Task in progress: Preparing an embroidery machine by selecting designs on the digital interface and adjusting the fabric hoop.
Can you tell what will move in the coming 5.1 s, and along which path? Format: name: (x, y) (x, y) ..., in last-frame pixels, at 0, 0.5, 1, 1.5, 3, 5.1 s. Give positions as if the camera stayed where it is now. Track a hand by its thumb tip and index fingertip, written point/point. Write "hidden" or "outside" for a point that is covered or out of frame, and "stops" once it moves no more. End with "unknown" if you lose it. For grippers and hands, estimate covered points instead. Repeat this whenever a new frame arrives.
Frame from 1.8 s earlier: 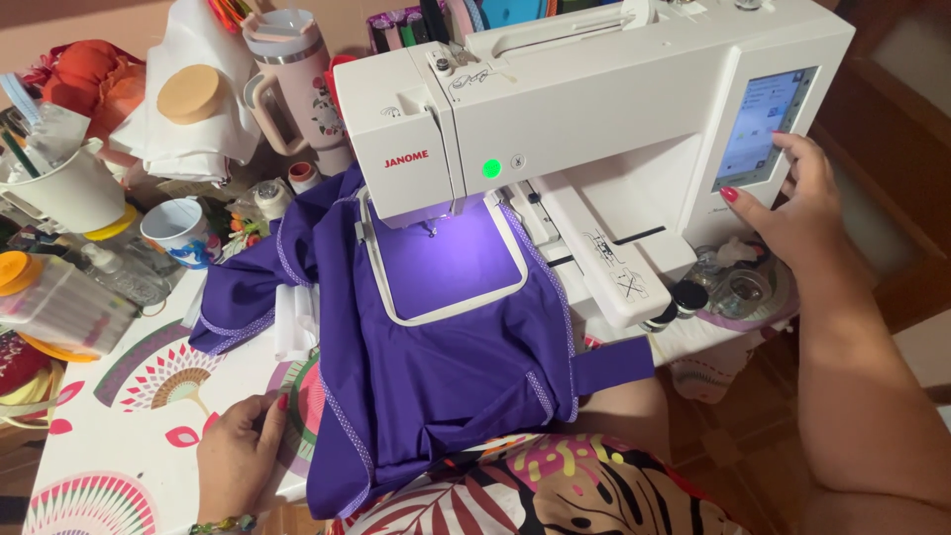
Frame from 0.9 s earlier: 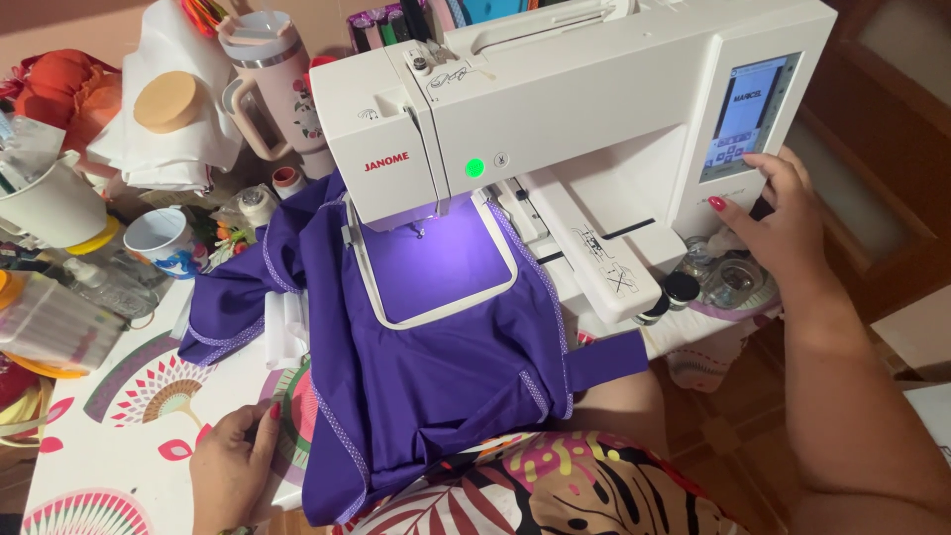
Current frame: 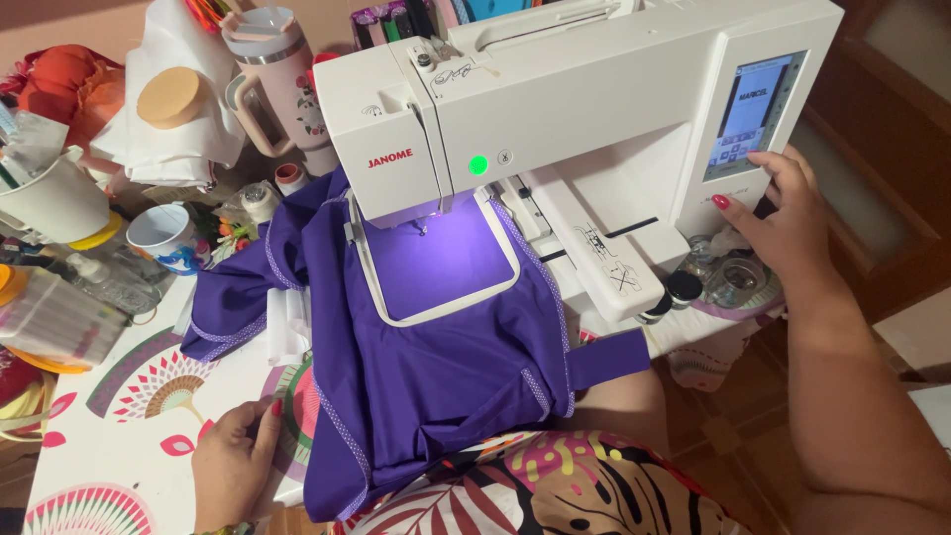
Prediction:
right hand: (724, 201)/(746, 158) (725, 202)/(745, 159) (724, 203)/(745, 160) (726, 200)/(764, 155) (734, 171)/(779, 121) (767, 229)/(760, 213)

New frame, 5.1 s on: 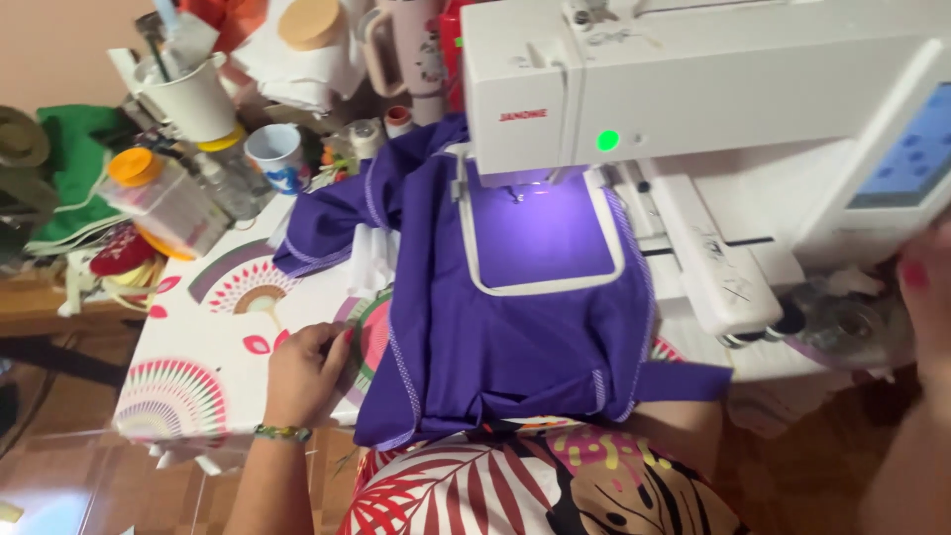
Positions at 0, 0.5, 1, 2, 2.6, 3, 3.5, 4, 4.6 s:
right hand: (910, 272)/(905, 253) (682, 435)/(692, 459) (685, 414)/(698, 470) (695, 416)/(689, 453) (696, 418)/(700, 463) (693, 415)/(706, 470) (692, 417)/(700, 467) (694, 415)/(686, 458) (694, 421)/(694, 473)

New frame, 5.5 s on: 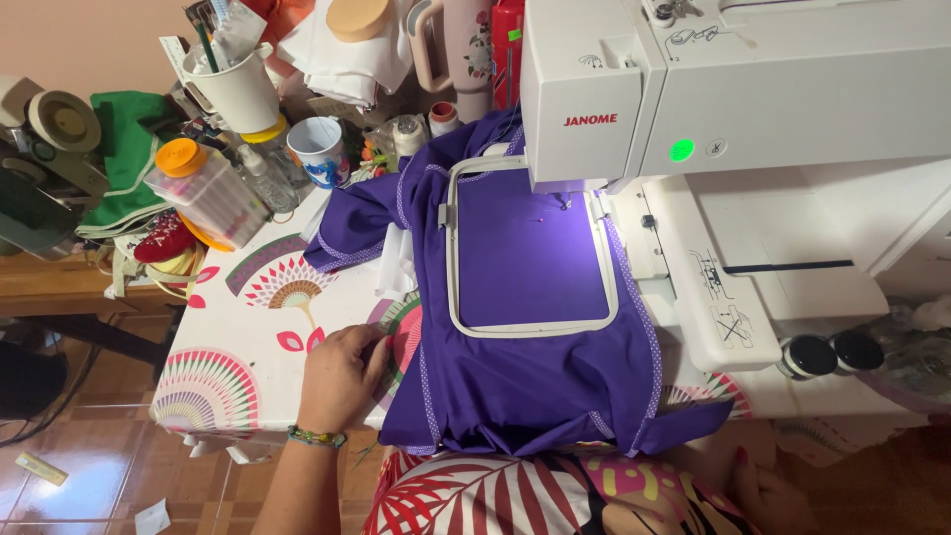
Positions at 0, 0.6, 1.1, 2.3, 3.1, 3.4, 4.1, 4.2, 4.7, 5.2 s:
right hand: (742, 455)/(736, 505) (740, 454)/(739, 513) (739, 454)/(746, 513) (742, 455)/(748, 511) (741, 454)/(742, 505) (743, 454)/(751, 506) (739, 454)/(758, 503) (740, 453)/(757, 502) (740, 452)/(749, 505) (855, 458)/(838, 456)

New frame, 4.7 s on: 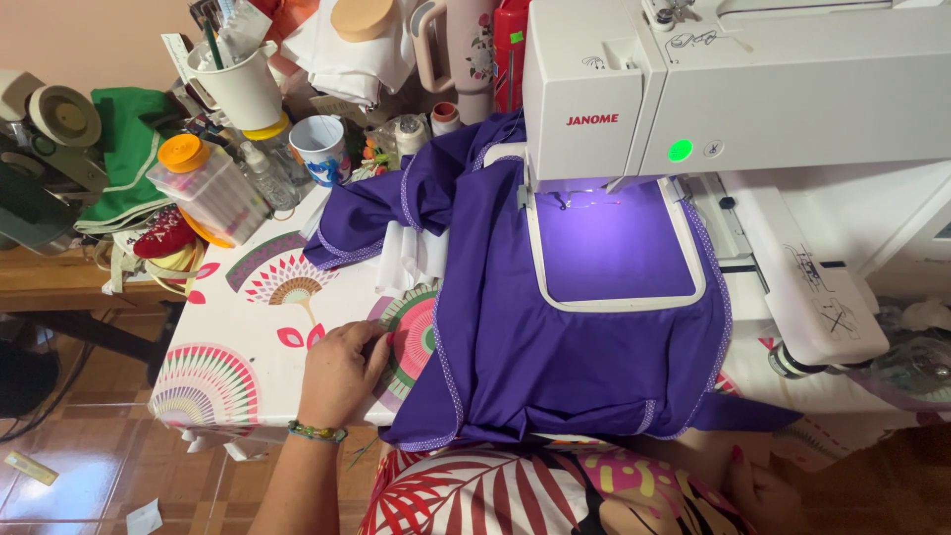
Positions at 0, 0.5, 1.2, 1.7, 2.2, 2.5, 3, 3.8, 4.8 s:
right hand: (735, 451)/(744, 503) (848, 455)/(831, 453) outside outside outside outside outside outside outside

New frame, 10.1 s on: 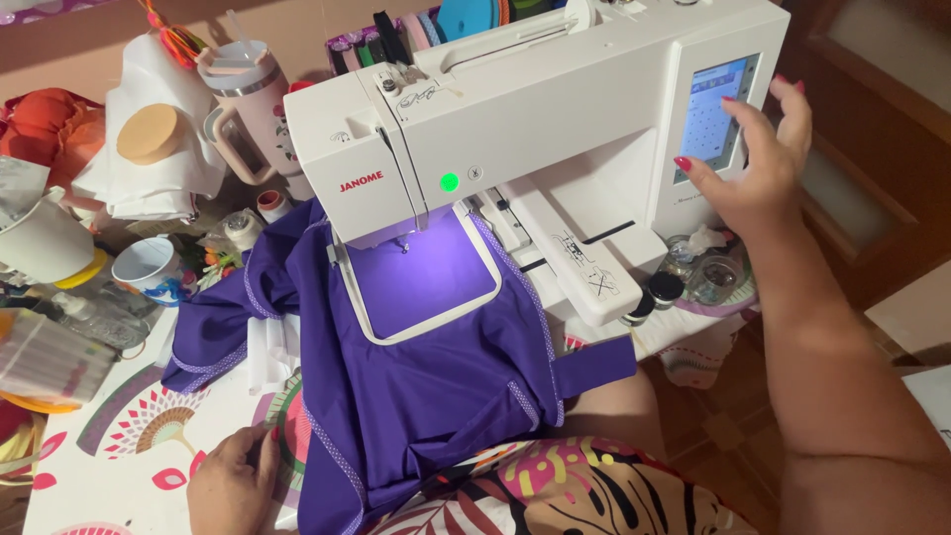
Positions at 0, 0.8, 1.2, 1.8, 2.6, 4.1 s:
right hand: (685, 157)/(726, 110) (694, 154)/(728, 107) (694, 185)/(722, 143) (679, 194)/(715, 151) (663, 197)/(707, 143) (677, 195)/(714, 150)

